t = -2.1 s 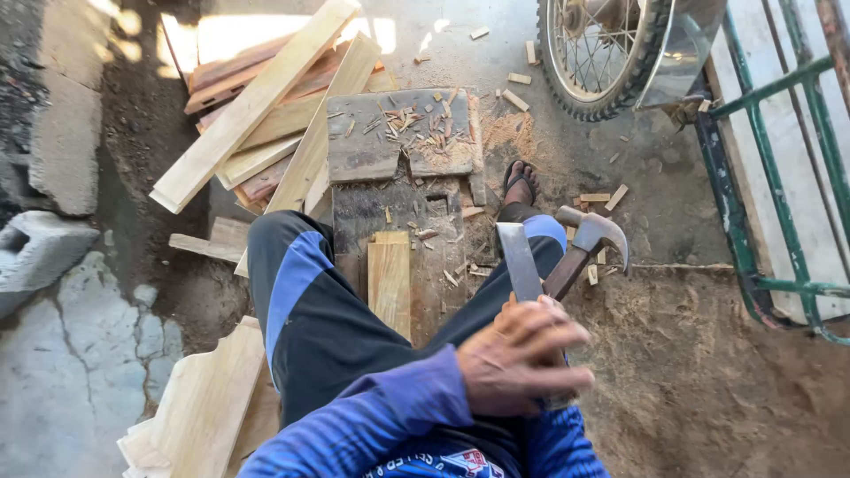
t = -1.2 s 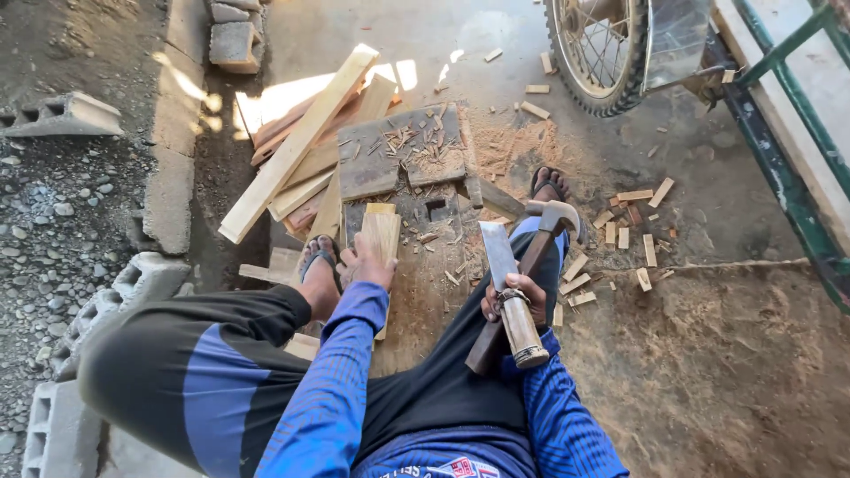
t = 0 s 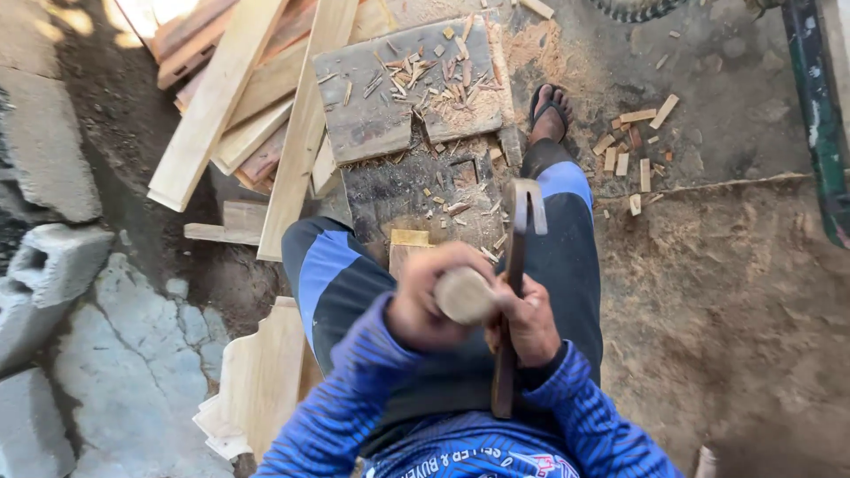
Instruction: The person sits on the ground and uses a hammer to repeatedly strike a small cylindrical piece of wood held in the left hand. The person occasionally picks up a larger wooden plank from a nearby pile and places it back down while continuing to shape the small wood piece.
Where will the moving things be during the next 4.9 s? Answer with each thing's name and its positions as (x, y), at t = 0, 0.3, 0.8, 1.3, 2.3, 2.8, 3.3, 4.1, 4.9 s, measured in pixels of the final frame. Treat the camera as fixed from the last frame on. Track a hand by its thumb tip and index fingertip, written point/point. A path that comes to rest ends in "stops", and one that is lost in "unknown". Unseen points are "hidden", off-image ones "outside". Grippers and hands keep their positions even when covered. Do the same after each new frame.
claw hammer with dark wooden handle: (513, 272) (542, 287) (558, 296) (565, 296) (568, 297) (568, 296) (545, 302) (432, 272) (415, 276)
wide chisel with round wooden handle: (462, 295) (382, 232) (389, 231) (357, 198) (393, 231) (388, 230) (389, 237) hidden hidden
left hand: (498, 299)/(490, 287) (427, 238)/(404, 223) (431, 237)/(409, 226) (407, 196)/(385, 189) (433, 236)/(413, 225) (429, 234)/(409, 227) (429, 241)/(410, 232) (413, 252)/(407, 244) (419, 259)/(409, 242)
right hand: (487, 292)/(489, 291) (498, 325)/(512, 327) (510, 332)/(526, 327) (514, 330)/(530, 326) (517, 331)/(531, 328) (517, 331)/(531, 328) (496, 344)/(510, 334) (443, 300)/(474, 287) (429, 310)/(456, 300)

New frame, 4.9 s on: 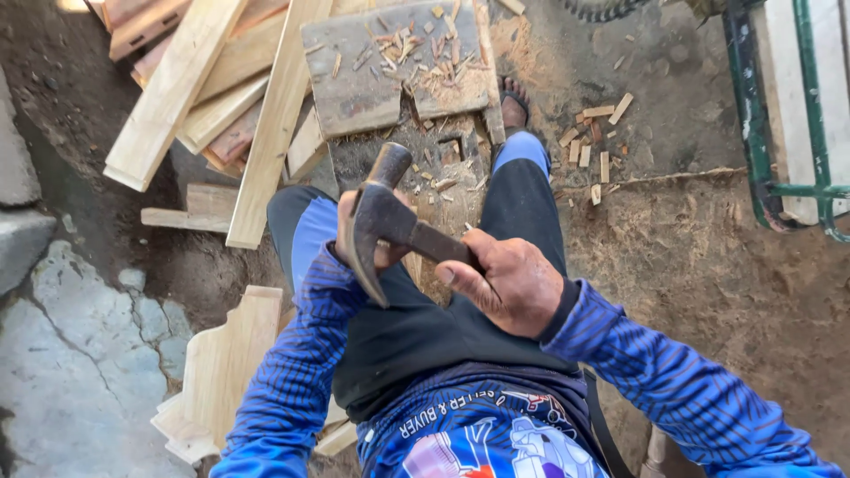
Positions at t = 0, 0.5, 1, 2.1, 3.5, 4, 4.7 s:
claw hammer with dark wooden handle: (428, 240) (425, 236) (406, 270) (514, 259) (537, 264) (537, 262) (495, 237)
wide chisel with round wooden handle: hidden (386, 235) hidden (336, 179) (392, 208) (413, 207) (402, 219)
left hand: (422, 229)/(411, 213) (424, 229)/(405, 212) (407, 237)/(400, 222) (377, 167)/(355, 156) (433, 205)/(418, 193) (450, 208)/(436, 199) (434, 221)/(426, 209)
right hand: (445, 272)/(466, 264) (449, 277)/(479, 267) (435, 299)/(460, 284) (499, 292)/(505, 284) (516, 299)/(517, 283) (513, 300)/(514, 283) (517, 262)/(522, 273)

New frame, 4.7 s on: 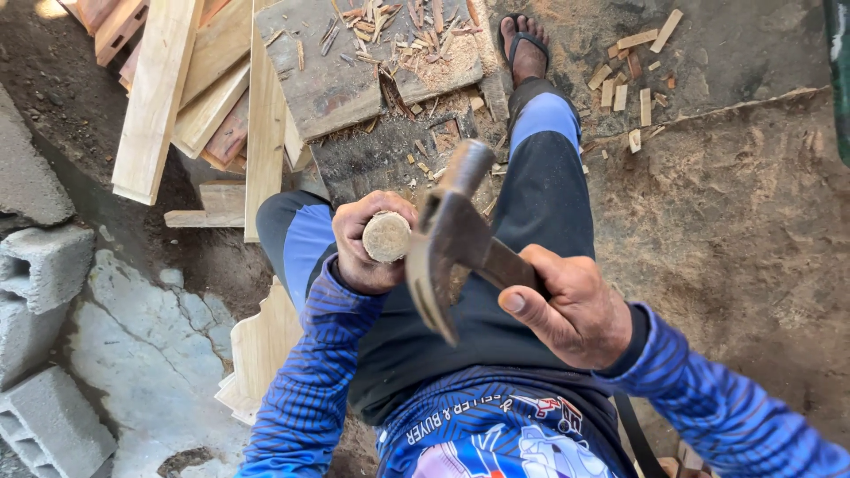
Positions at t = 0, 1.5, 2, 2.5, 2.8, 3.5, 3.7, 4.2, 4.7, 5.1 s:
claw hammer with dark wooden handle: (489, 258) (386, 324) (459, 261) (512, 260) (509, 255) (504, 255) (505, 255) (507, 255) (506, 257) (493, 237)
wide chisel with round wooden handle: (386, 238) (377, 248) (326, 201) (368, 233) (370, 229) (373, 226) (372, 226) (374, 227) (375, 226) (375, 216)
left hand: (422, 236)/(413, 223) (417, 239)/(400, 238) (375, 193)/(360, 183) (410, 227)/(391, 220) (414, 226)/(395, 219) (416, 221)/(397, 214) (418, 223)/(398, 214) (418, 224)/(398, 215) (419, 222)/(399, 215) (419, 217)/(401, 213)
right hand: (509, 296)/(521, 293) (425, 372)/(480, 333) (471, 297)/(498, 292) (531, 294)/(532, 305) (528, 292)/(529, 299) (521, 295)/(521, 299) (521, 294)/(519, 298) (522, 293)/(522, 301) (524, 296)/(521, 301) (519, 279)/(526, 285)

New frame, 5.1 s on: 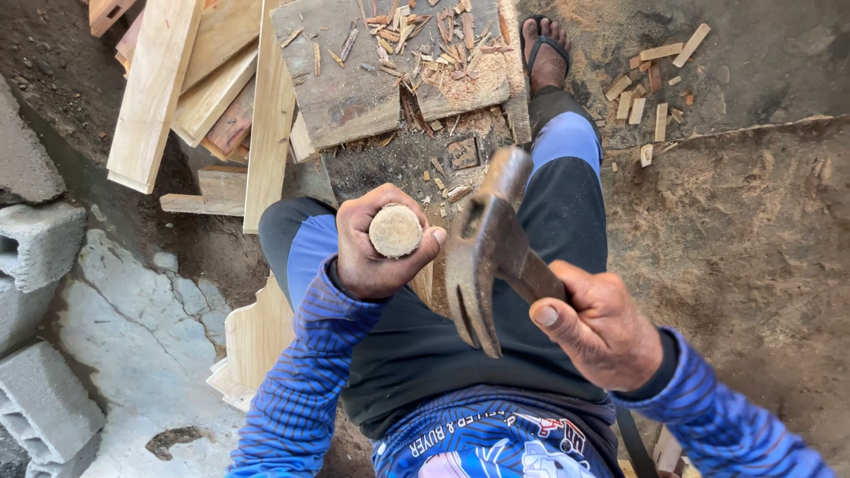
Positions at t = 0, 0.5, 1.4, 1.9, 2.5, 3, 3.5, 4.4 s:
claw hammer with dark wooden handle: (515, 263) (445, 263) (447, 289) (525, 288) (513, 290) (497, 300) (472, 248) (580, 241)
wide chisel with round wooden handle: (394, 231) (387, 239) (374, 253) (382, 263) (363, 259) (357, 265) (299, 237) (556, 259)
short wooden plank with tenon: (422, 284) (422, 284) (422, 284) (422, 284) (422, 284) (422, 284) (422, 284) (387, 252)
left hand: (440, 234)/(421, 230) (418, 229)/(415, 228) (420, 274)/(412, 263) (429, 252)/(409, 245) (409, 252)/(391, 243) (395, 259)/(383, 248) (349, 204)/(327, 206) (422, 236)/(348, 189)
right hand: (541, 312)/(543, 312) (467, 301)/(506, 300) (461, 336)/(502, 322) (538, 331)/(533, 332) (532, 335)/(525, 331) (521, 361)/(524, 327) (475, 307)/(480, 306) (571, 246)/(534, 258)

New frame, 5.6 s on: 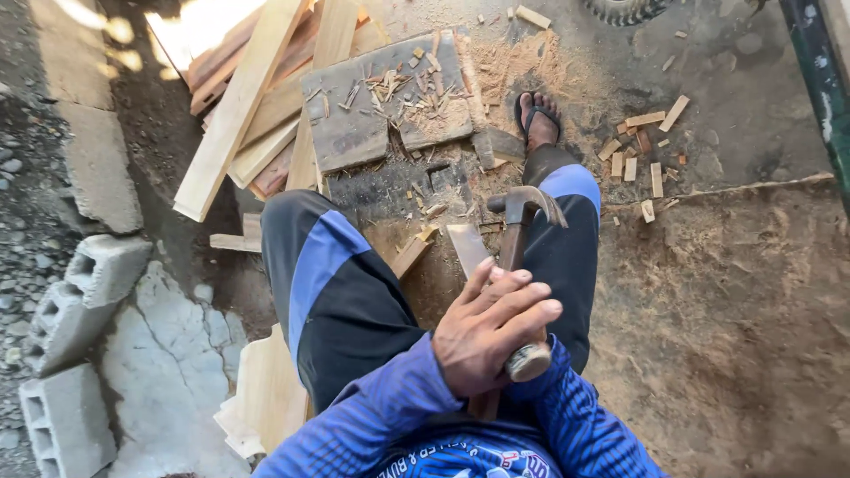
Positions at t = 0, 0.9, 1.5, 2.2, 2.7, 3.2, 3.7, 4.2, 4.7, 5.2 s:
claw hammer with dark wooden handle: (513, 252) (534, 289) (520, 282) (493, 308) (469, 293) (457, 275) (460, 295) (453, 298) (521, 271) (587, 262)
wide chisel with round wooden handle: (489, 285) (417, 229) (418, 229) (411, 244) (399, 250) hidden hidden hidden (433, 175) (554, 292)
left hand: (542, 362)/(547, 299) (452, 249)/(439, 229) (450, 252)/(436, 236) (433, 267)/(436, 243) (431, 286)/(451, 242) (433, 286)/(437, 262) (431, 279)/(435, 251) (424, 280)/(426, 259) (470, 185)/(451, 183) (564, 348)/(581, 329)
right hand: (561, 302)/(523, 277) (515, 314)/(503, 328) (538, 316)/(505, 314) (492, 352)/(509, 337) (478, 339)/(497, 327) (467, 307)/(504, 309) (460, 339)/(493, 332) (457, 329)/(492, 325) (514, 306)/(513, 320) (574, 271)/(546, 271)

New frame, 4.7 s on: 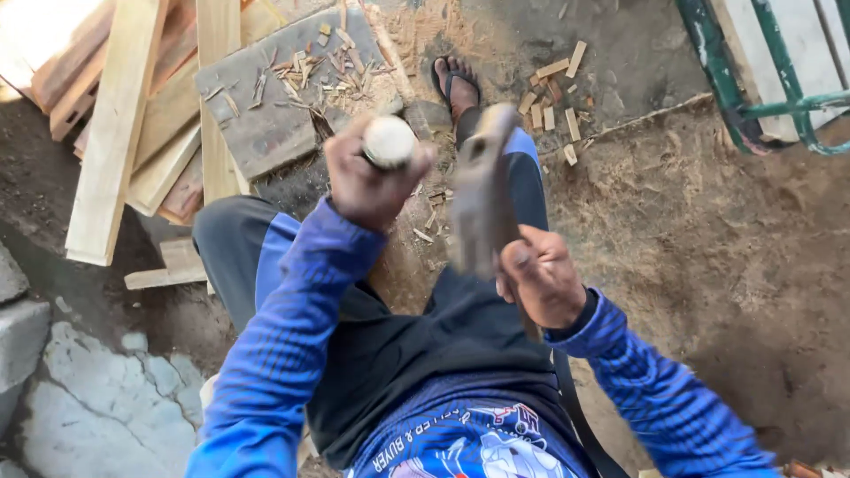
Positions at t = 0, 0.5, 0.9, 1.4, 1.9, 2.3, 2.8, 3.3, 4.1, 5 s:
claw hammer with dark wooden handle: (499, 226) (552, 204) (529, 213) (528, 209) (520, 211) (510, 200) (515, 189) (517, 220) (483, 239) (471, 225)
wide chisel with round wooden handle: (388, 143) (530, 240) (516, 230) (516, 225) (506, 226) (500, 221) (505, 215) (517, 237) (492, 255) (473, 245)
short wooden plank with tenon: hidden (384, 249) (358, 255) (319, 223) (354, 237) (366, 269) (380, 264) (325, 396) (319, 451) (336, 264)
left hand: (430, 147)/(409, 148) (555, 291)/(568, 269) (356, 236)/(341, 204) (275, 259)/(268, 252) (380, 256)/(346, 196) (394, 257)/(317, 245) (407, 274)/(326, 244) (343, 406)/(301, 317) (314, 456)/(347, 341) (337, 239)/(328, 225)
right hand: (502, 262)/(500, 276) (542, 216)/(516, 222) (523, 206)/(503, 225) (523, 203)/(509, 221) (513, 205)/(497, 221) (498, 201)/(486, 218) (507, 197)/(495, 213) (513, 216)/(500, 237) (486, 233)/(462, 247) (469, 225)/(456, 249)

